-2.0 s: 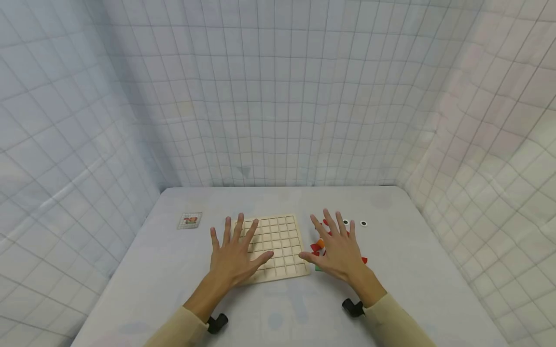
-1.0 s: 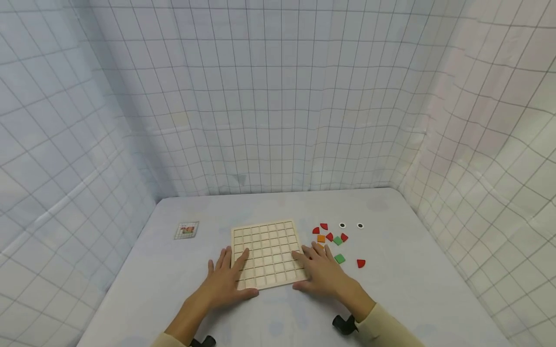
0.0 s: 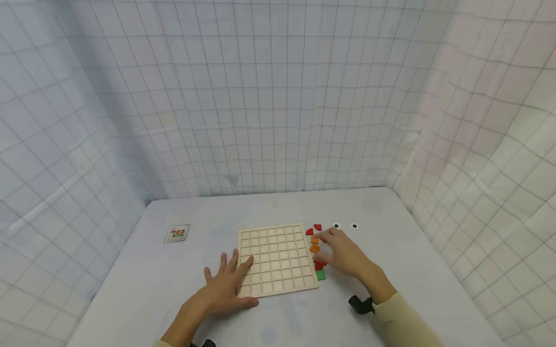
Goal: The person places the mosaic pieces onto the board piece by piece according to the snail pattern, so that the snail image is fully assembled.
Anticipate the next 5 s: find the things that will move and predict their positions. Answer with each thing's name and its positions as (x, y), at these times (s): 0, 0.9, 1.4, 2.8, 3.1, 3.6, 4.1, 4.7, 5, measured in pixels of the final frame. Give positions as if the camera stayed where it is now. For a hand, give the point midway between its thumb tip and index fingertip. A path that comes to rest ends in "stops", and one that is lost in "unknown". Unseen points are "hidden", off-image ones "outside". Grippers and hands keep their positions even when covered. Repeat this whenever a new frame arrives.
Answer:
white eye tile: (336, 227) (336, 226) (335, 225) (304, 225) (291, 228) (271, 235) (254, 239) stops
right hand: (305, 248) (325, 227) (325, 226) (295, 224) (281, 227) (261, 231) (245, 236) stops

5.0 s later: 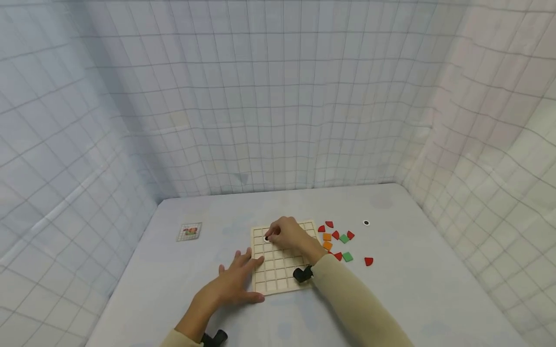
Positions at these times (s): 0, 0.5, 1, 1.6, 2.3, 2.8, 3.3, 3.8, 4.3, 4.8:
white eye tile: (367, 223) (367, 223) (367, 223) (367, 223) (365, 223) (365, 223) (363, 224) (356, 222) (343, 219) (317, 220)
right hand: (259, 237) (274, 233) (308, 225) (344, 220) (355, 223) (355, 224) (354, 225) (347, 223) (330, 221) (305, 222)

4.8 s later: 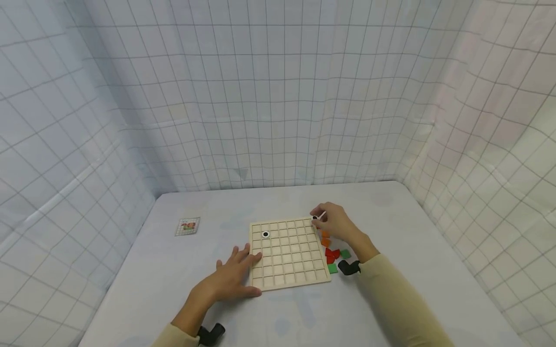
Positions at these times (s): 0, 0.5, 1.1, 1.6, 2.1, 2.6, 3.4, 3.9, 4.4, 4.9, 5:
white eye tile: (315, 217) (290, 228) (278, 233) stops
right hand: (304, 219) (279, 230) (267, 235) (266, 234) (264, 235) (264, 236) (288, 231) (310, 223) stops

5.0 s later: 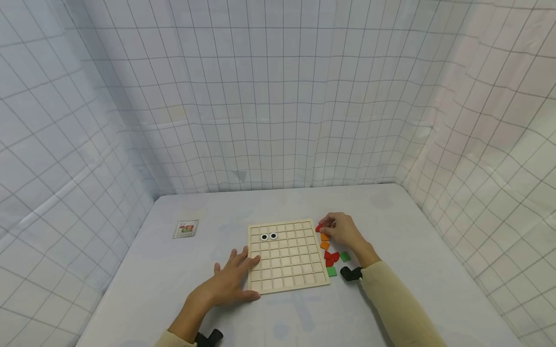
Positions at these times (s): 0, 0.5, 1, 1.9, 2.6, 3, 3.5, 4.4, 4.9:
red quarter-circle tile: (319, 228) (319, 227) (306, 228) (268, 244) stops
right hand: (312, 228) (312, 226) (298, 227) (260, 240) (256, 243) (256, 244) (257, 245) (263, 254) (287, 237)

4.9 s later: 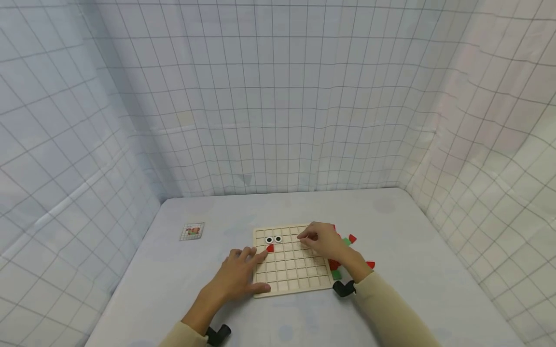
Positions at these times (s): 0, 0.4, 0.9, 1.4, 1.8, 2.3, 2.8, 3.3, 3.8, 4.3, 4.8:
red quarter-circle tile: (333, 227) (332, 226) (332, 226) (332, 227) (333, 224) (336, 224) (332, 224) (320, 227) (301, 235) (284, 243) (279, 246)
right hand: (292, 240) (315, 227) (321, 227) (320, 228) (323, 224) (328, 222) (324, 222) (311, 225) (293, 232) (275, 240) (269, 242)

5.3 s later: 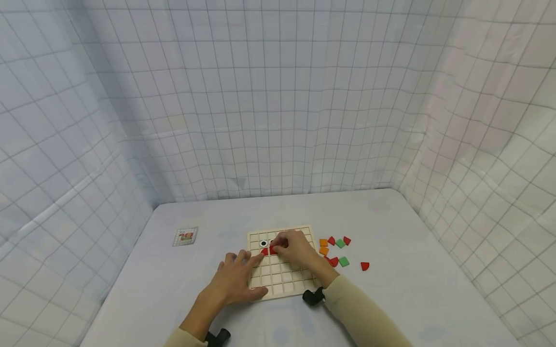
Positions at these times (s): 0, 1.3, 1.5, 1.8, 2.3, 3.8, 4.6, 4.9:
right hand: (264, 247) (268, 250) (269, 250) (273, 249) (288, 248) (329, 245) stops

